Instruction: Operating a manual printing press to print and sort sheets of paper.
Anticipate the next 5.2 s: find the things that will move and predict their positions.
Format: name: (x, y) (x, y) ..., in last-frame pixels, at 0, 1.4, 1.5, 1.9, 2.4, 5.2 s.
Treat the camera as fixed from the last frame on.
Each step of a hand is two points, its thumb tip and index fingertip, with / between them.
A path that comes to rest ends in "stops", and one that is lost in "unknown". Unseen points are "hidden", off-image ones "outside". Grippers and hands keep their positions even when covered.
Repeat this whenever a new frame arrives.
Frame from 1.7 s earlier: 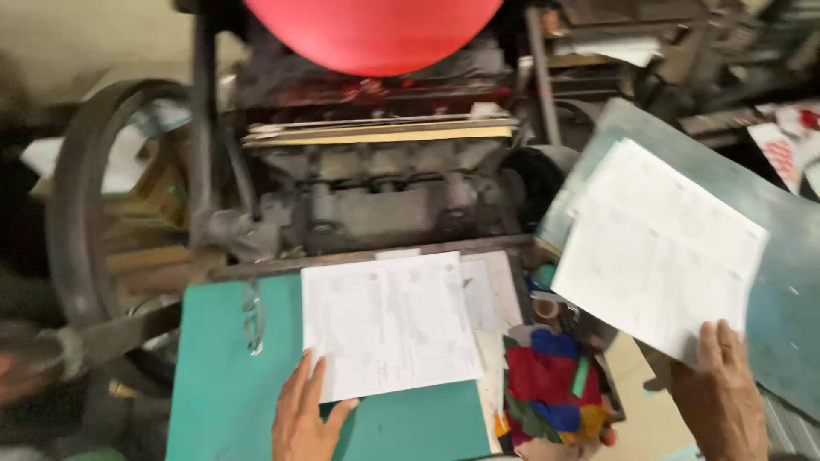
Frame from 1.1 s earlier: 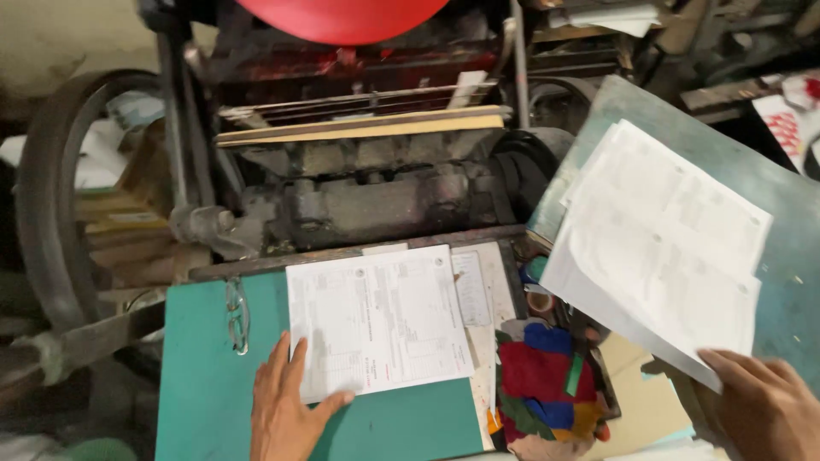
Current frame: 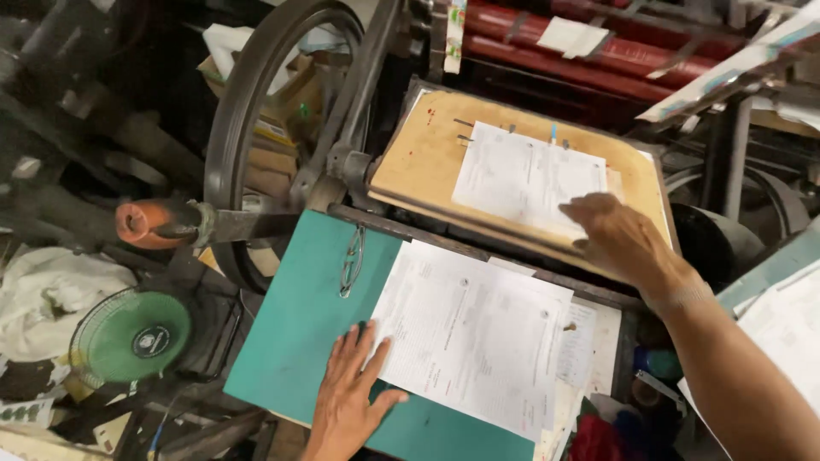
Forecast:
printed paper sheet: (529, 179) (536, 189) (535, 184) (462, 303) (466, 331) hidden
printed paper sheet: (784, 343) (705, 324) (701, 323) (528, 185) hidden (457, 323)
left hand: (395, 387)/(389, 342) (508, 254)/(501, 204) (509, 242)/(497, 186) (382, 323)/(398, 307) (409, 391)/(388, 329) unknown

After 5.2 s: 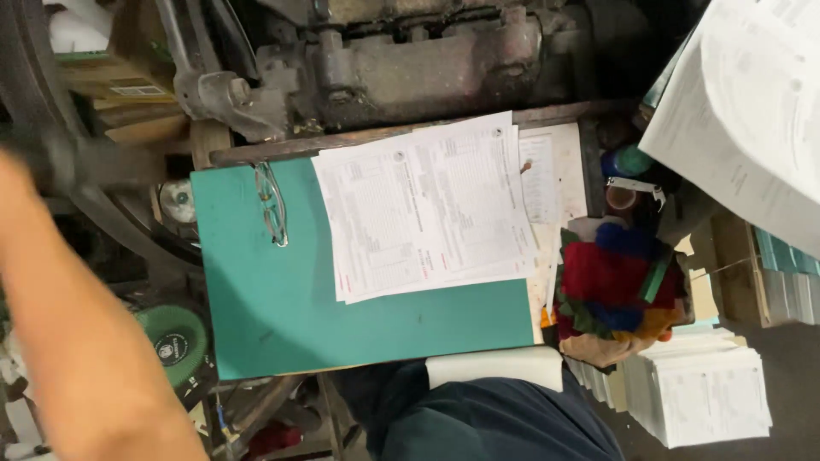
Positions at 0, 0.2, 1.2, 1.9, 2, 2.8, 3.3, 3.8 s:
printed paper sheet: hidden (717, 128) (439, 25) hidden hidden (431, 168) (427, 234) (427, 234)
printed paper sheet: hidden hidden (802, 181) (808, 186) (795, 177) (450, 28) (430, 245) (430, 245)

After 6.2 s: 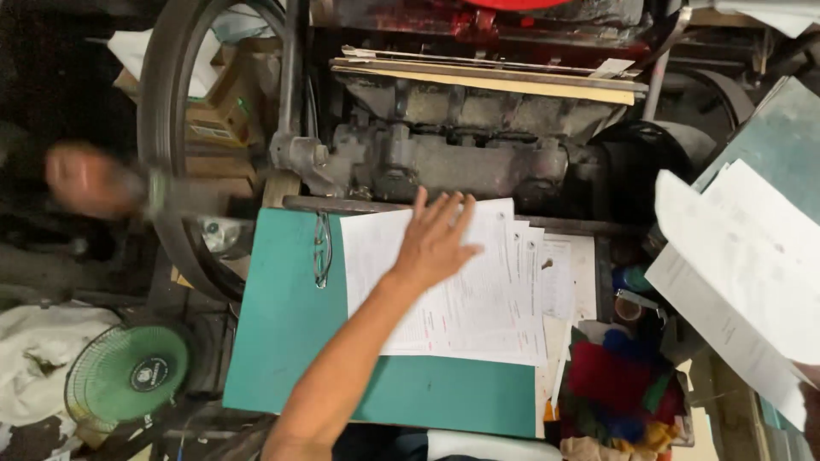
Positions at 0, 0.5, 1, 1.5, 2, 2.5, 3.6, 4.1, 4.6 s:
printed paper sheet: hidden (550, 160) (486, 144) (488, 142) (490, 140) (493, 137) (471, 291) stops
printed paper sheet: hidden (766, 249) (766, 249) (777, 300) (776, 315) (685, 241) hidden hidden (497, 126)
printed paper sheet: hidden hidden hidden hidden hidden hidden (760, 278) (717, 245) (682, 218)
left hand: (481, 251)/(470, 197) (432, 380)/(411, 290) (412, 397)/(376, 305) (417, 372)/(391, 303) (424, 364)/(387, 292) (482, 212)/(458, 156) (424, 366)/(393, 320) (426, 362)/(389, 304) (484, 194)/(464, 147)

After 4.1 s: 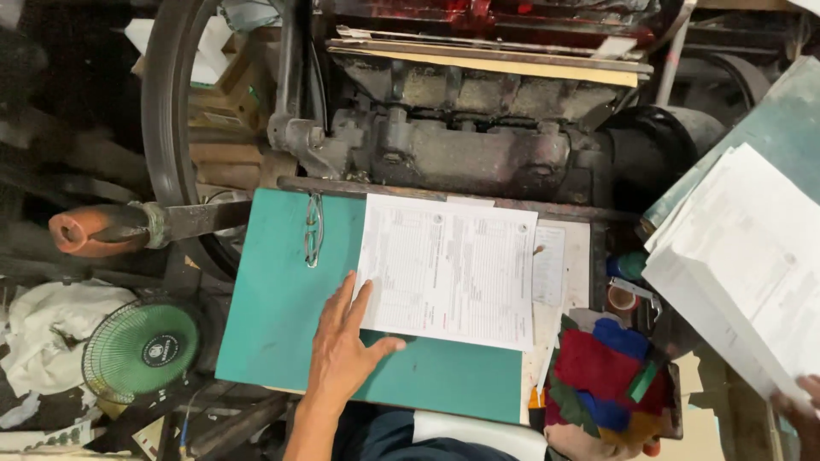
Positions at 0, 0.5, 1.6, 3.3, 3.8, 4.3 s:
printed paper sheet: hidden (475, 105) (440, 274) hidden hidden hidden
printed paper sheet: (701, 222) (668, 197) hidden (437, 289) stops
printed paper sheet: hidden hidden (773, 270) (644, 162) (722, 206) outside
left hand: (399, 339)/(364, 281) (461, 174)/(441, 126) (397, 347)/(369, 292) unknown

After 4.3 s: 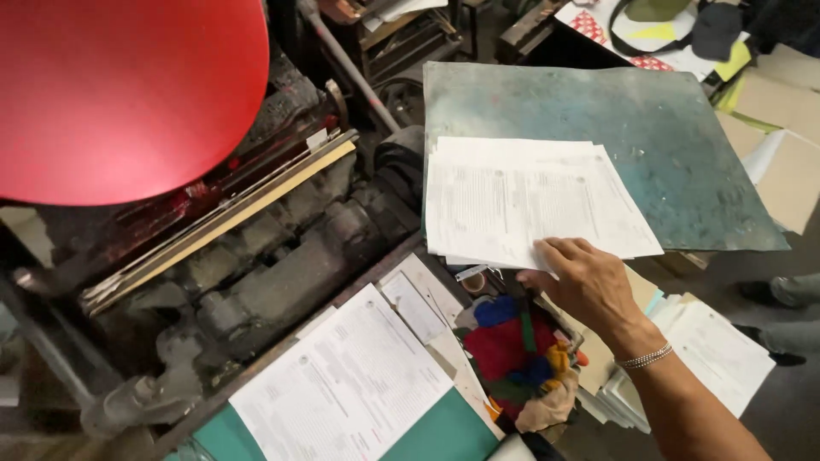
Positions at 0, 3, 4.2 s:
printed paper sheet: (538, 211) (289, 235) hidden
printed paper sheet: hidden (414, 184) (518, 191)
right hand: (532, 268)/(541, 247) (348, 222)/(341, 222) (582, 229)/(584, 216)

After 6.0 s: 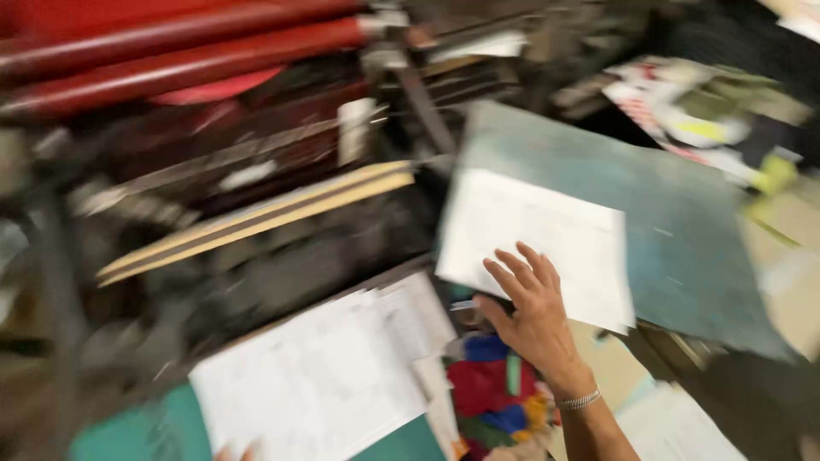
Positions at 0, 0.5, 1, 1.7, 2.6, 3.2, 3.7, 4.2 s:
printed paper sheet: hidden hidden (275, 230) (248, 416) (307, 423) (307, 423) hidden hidden
printed paper sheet: (538, 243) (518, 253) (521, 256) (260, 255) (244, 256) (231, 257) (271, 350) (303, 422)
printed paper sheet: hidden hidden hidden (474, 224) (515, 253) (480, 266) (272, 249) (231, 269)
right hand: (476, 289)/(481, 251) (564, 316)/(572, 306) (608, 306)/(586, 299) (334, 230)/(319, 234) (569, 315)/(570, 303) (553, 331)/(538, 307) (351, 239)/(344, 242) (335, 301)/(316, 280)

